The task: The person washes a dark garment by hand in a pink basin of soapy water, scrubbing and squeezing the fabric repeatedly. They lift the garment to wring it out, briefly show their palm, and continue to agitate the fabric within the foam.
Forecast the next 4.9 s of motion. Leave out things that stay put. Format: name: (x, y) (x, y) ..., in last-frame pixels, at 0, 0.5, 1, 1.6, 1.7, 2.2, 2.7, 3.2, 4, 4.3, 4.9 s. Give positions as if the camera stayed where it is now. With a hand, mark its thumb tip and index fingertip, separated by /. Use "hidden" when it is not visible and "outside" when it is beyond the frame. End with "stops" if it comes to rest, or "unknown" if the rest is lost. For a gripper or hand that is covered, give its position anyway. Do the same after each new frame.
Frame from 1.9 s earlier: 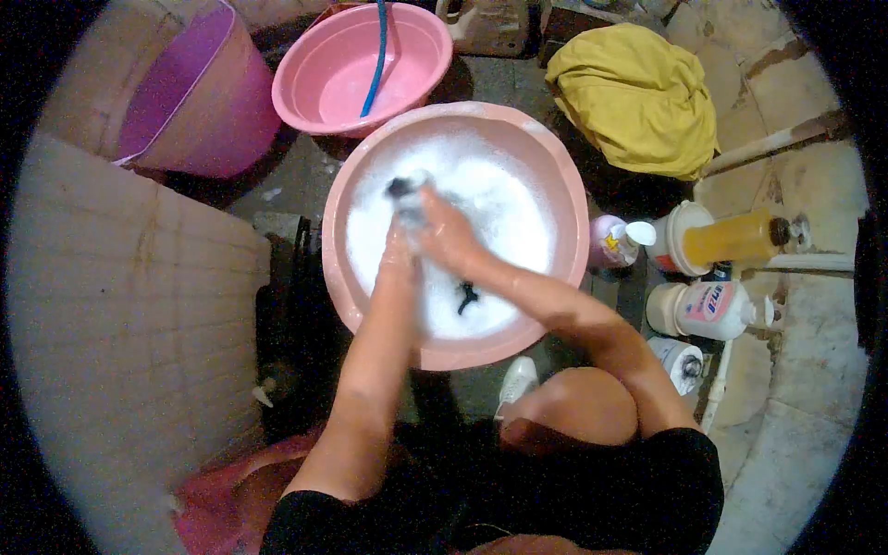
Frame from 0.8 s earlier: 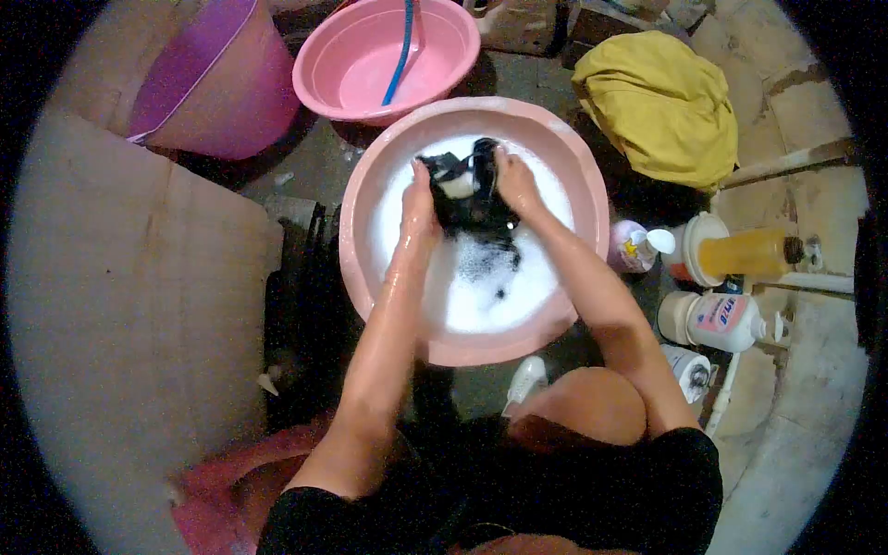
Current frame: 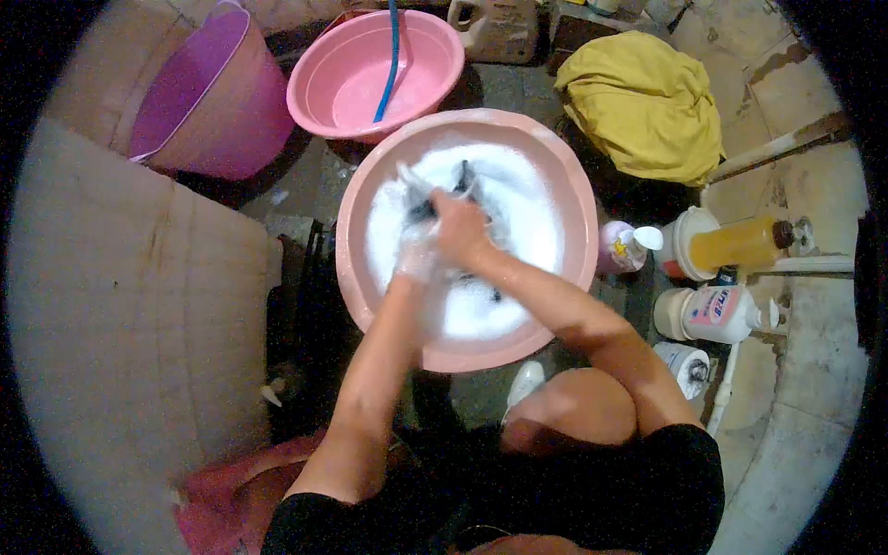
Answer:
dark wet garment: (441, 208) (471, 220) (473, 203) (475, 186) (479, 191) (435, 199) (406, 208) (452, 209) (466, 195) (461, 215) (460, 214)
left hand: (418, 201)/(440, 192) (438, 197)/(458, 200) (432, 176)/(443, 189) (450, 186)/(446, 179) (459, 195)/(451, 189) (411, 141)/(415, 139) (332, 152)/(352, 146) (396, 175)/(378, 165) (441, 196)/(457, 191) (443, 197)/(470, 208) (443, 185)/(442, 193)
right hand: (426, 220)/(435, 200) (467, 187)/(471, 184) (503, 170)/(506, 156) (489, 155)/(477, 141) (488, 157)/(483, 135) (469, 233)/(473, 162) (441, 252)/(428, 240) (512, 197)/(510, 188) (418, 245)/(424, 237) (434, 221)/(445, 223) (477, 164)/(484, 184)

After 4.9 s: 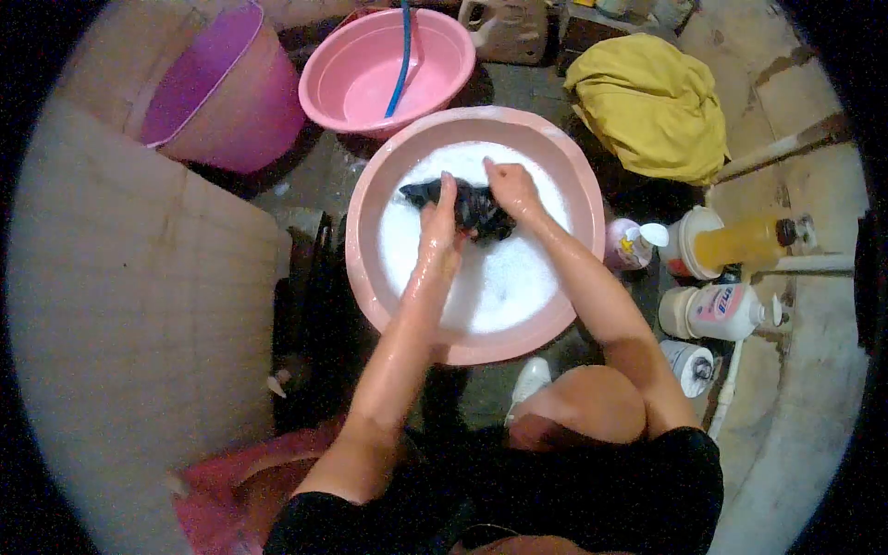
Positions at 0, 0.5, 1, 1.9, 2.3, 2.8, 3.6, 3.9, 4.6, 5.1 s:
dark wet garment: (469, 208) (487, 218) (456, 215) (457, 207) (463, 175) (461, 204) (462, 212) (449, 207) (445, 193) (447, 194)
left hand: (454, 180)/(452, 188) (467, 213)/(457, 199) (446, 189)/(463, 191) (431, 196)/(455, 198) (463, 181)/(439, 159) (458, 176)/(471, 194) (434, 190)/(450, 191) (432, 194)/(446, 196) (471, 226)/(461, 209) (440, 188)/(465, 195)
right hand: (486, 159)/(492, 180) (494, 187)/(501, 183) (447, 197)/(454, 197) (425, 233)/(433, 233) (489, 169)/(493, 167) (467, 195)/(473, 190) (428, 222)/(435, 209) (444, 204)/(449, 200) (490, 205)/(488, 189) (425, 252)/(428, 237)

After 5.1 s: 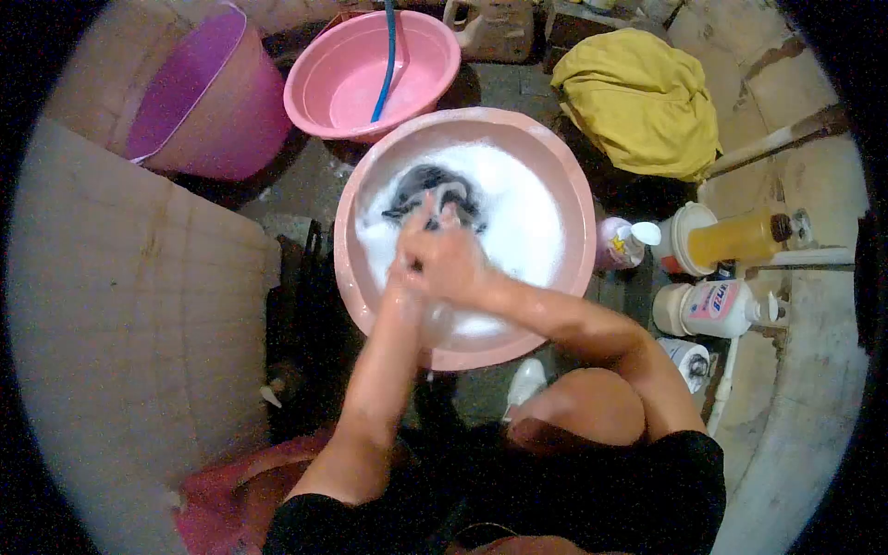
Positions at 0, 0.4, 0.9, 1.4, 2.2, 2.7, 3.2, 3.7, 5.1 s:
dark wet garment: (434, 198) (426, 216) (457, 222) (453, 224) (448, 227) (465, 199) (457, 190) (447, 177) (454, 171)
left hand: (428, 192)/(453, 198) (445, 207)/(458, 205) (448, 192)/(467, 202) (462, 231)/(452, 223) (434, 197)/(447, 198) (442, 177)/(455, 174) (438, 199)/(453, 204) (425, 160)/(440, 151) (443, 163)/(428, 142)
right hand: (413, 258)/(416, 243) (435, 219)/(436, 224) (479, 174)/(482, 185) (471, 205)/(473, 192) (447, 187)/(454, 195) (470, 156)/(474, 164) (466, 203)/(469, 190) (433, 202)/(469, 150) (508, 139)/(494, 128)

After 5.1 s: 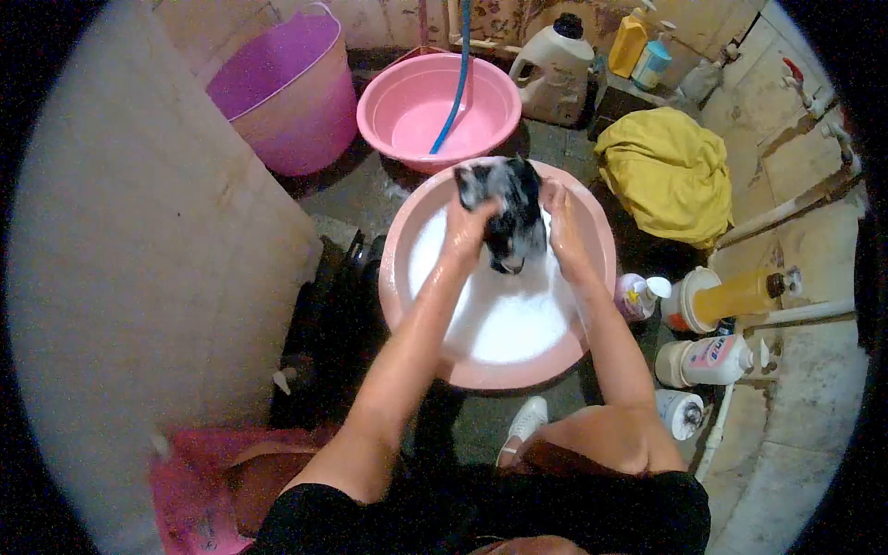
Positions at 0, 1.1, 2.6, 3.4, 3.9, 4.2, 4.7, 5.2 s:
dark wet garment: (508, 208) (452, 136) stops
dark wet garment: hidden (484, 267) (510, 245) (490, 274) (502, 241) (485, 260) (494, 253) (496, 252)
left hand: (501, 199)/(490, 180) (477, 248)/(493, 247) (489, 228)/(458, 209) (480, 244)/(499, 254) (491, 260)/(472, 236) (475, 221)/(489, 247) (469, 213)/(481, 219) (480, 224)/(503, 247)
right hand: (559, 189)/(547, 179) (470, 282)/(472, 269) (547, 236)/(562, 216) (442, 309)/(450, 297) (519, 251)/(538, 217) (484, 269)/(487, 253) (522, 232)/(528, 243) (492, 271)/(490, 261)

